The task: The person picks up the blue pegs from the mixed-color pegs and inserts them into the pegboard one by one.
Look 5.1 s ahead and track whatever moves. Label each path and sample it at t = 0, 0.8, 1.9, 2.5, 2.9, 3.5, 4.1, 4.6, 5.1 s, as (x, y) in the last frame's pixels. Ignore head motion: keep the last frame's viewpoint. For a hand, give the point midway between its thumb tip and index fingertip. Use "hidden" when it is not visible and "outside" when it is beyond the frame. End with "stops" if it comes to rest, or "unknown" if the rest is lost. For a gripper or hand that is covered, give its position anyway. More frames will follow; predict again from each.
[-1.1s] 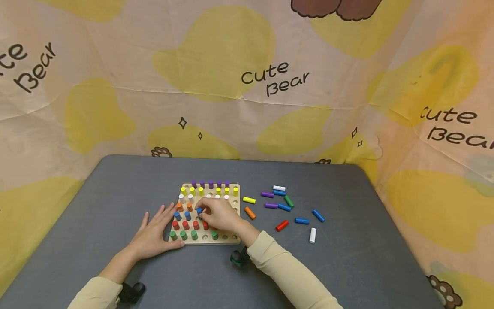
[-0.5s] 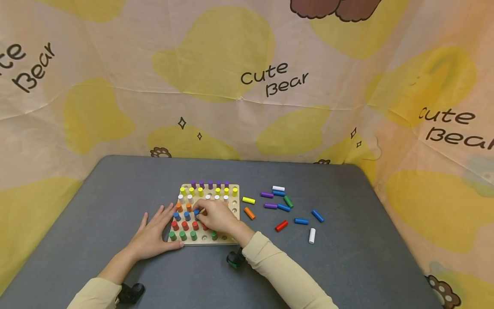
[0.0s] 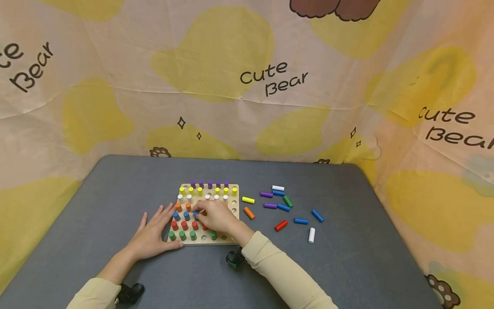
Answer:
right hand: (191, 214) (191, 213) (218, 203) (252, 192) (267, 191) (278, 197) (280, 205) (279, 207) (277, 209)

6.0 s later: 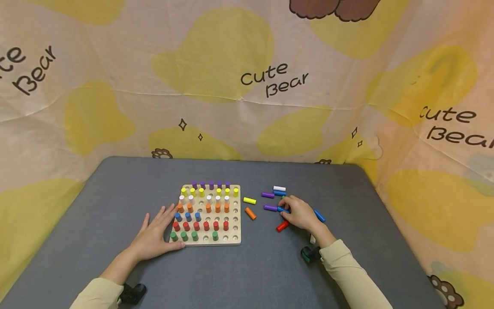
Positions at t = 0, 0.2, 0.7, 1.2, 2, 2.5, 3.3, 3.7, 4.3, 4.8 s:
blue peg: (283, 209) (282, 209) (279, 204) (268, 202) (248, 201) (234, 205) (214, 209) (209, 212) stops
right hand: (277, 211) (277, 210) (273, 205) (263, 202) (242, 202) (228, 206) (209, 211) (204, 214) stops

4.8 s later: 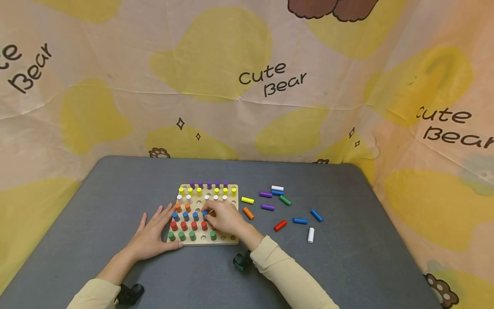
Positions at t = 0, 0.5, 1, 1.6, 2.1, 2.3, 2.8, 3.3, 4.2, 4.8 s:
right hand: (200, 215) (200, 215) (205, 209) (226, 198) (247, 190) (255, 187) (269, 185) (272, 190) stops

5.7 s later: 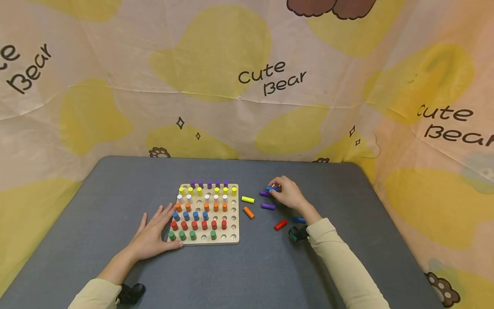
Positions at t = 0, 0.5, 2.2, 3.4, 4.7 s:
blue peg: (270, 188) (261, 191) (220, 210) (215, 213) (215, 216)
right hand: (266, 190) (256, 193) (215, 212) (211, 214) (213, 211)

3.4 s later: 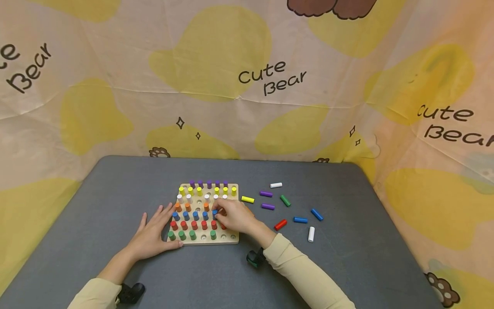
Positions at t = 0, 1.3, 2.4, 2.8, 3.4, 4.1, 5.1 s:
right hand: (211, 214) (213, 211) (256, 210) (280, 209) (295, 214) (297, 220) (296, 220)

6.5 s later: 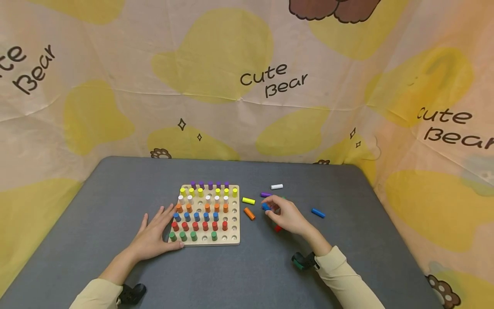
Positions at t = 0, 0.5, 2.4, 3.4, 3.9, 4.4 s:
blue peg: (266, 207) (251, 207) (225, 213) (225, 216) stops
right hand: (261, 209) (246, 210) (222, 216) (223, 217) (231, 214) (249, 210)

